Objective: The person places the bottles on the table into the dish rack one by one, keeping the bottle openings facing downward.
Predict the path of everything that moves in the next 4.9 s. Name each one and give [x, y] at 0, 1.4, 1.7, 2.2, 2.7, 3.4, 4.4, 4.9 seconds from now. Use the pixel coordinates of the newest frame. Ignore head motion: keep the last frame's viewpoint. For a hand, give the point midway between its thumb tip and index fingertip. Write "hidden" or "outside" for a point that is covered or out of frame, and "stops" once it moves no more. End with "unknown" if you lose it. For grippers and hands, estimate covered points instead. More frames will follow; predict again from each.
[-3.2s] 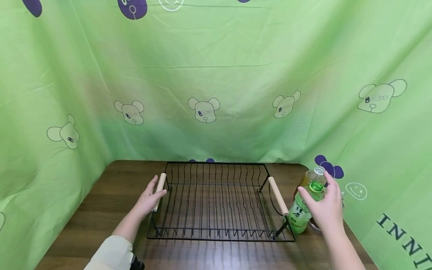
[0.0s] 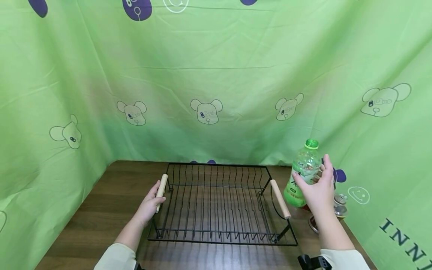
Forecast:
green tea plastic bottle: [302, 175] [253, 171] [244, 175] [236, 182] [227, 186] [217, 193] [213, 192] [211, 185]
left hand: [174, 189] [174, 189] [173, 189] [174, 184] [186, 174] [211, 180] [212, 187] [204, 181]
right hand: [322, 164] [263, 158] [251, 163] [241, 169] [231, 177] [222, 191] [224, 189] [239, 177]

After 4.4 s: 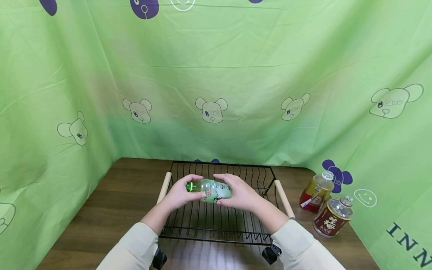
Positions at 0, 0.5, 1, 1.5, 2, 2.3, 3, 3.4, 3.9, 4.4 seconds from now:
green tea plastic bottle: [217, 191] [214, 184] [211, 177] [212, 175] [216, 174] [220, 175] [223, 174] [222, 171] [211, 167] [203, 173]
left hand: [216, 186] [208, 180] [203, 177] [203, 177] [207, 180] [212, 185] [215, 186] [206, 179] [179, 178] [179, 181]
right hand: [227, 188] [243, 177] [250, 176] [250, 174] [250, 169] [253, 165] [253, 163] [250, 157] [232, 150] [220, 154]

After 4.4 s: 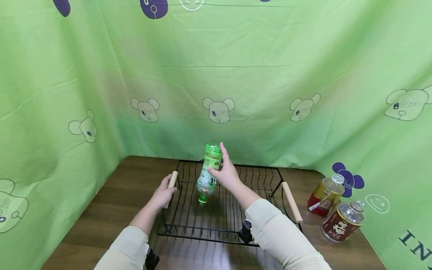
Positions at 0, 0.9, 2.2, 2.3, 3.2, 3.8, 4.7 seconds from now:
right hand: [226, 154] [219, 154] [221, 157] [221, 157] [224, 158] [241, 160] [305, 169]

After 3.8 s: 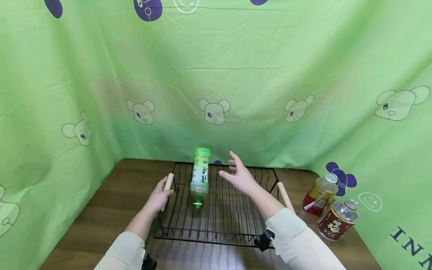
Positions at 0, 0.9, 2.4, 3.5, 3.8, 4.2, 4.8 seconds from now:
clear bottle with maroon label: [337, 221] [337, 221] [337, 221] [339, 220] [340, 220] [339, 219] [341, 211]
right hand: [237, 160] [300, 169] [364, 214] [359, 217] [359, 216] [360, 216] [362, 207]

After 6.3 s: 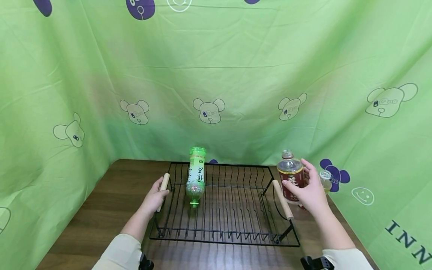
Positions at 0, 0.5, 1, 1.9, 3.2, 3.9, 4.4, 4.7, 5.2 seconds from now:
clear bottle with maroon label: [292, 178] [273, 175] [259, 177] [240, 183] [224, 192] [222, 190] [216, 178] [217, 175] [218, 174]
right hand: [306, 169] [285, 167] [269, 169] [249, 178] [231, 191] [234, 184] [252, 174] [250, 175] [247, 173]

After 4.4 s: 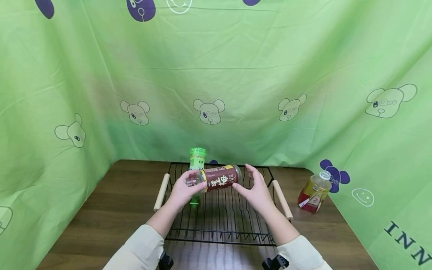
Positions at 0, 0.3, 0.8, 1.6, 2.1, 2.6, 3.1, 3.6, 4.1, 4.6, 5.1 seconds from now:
clear bottle with maroon label: [216, 178] [217, 176] [218, 174] [223, 177] [226, 176] [227, 174] [220, 176] [219, 178] [216, 182] stops
left hand: [214, 177] [213, 176] [214, 177] [223, 187] [222, 185] [190, 171] [177, 181] stops
right hand: [251, 174] [249, 175] [247, 173] [248, 169] [251, 166] [247, 162] [235, 162] [233, 164] [231, 165] [231, 165] [242, 162]

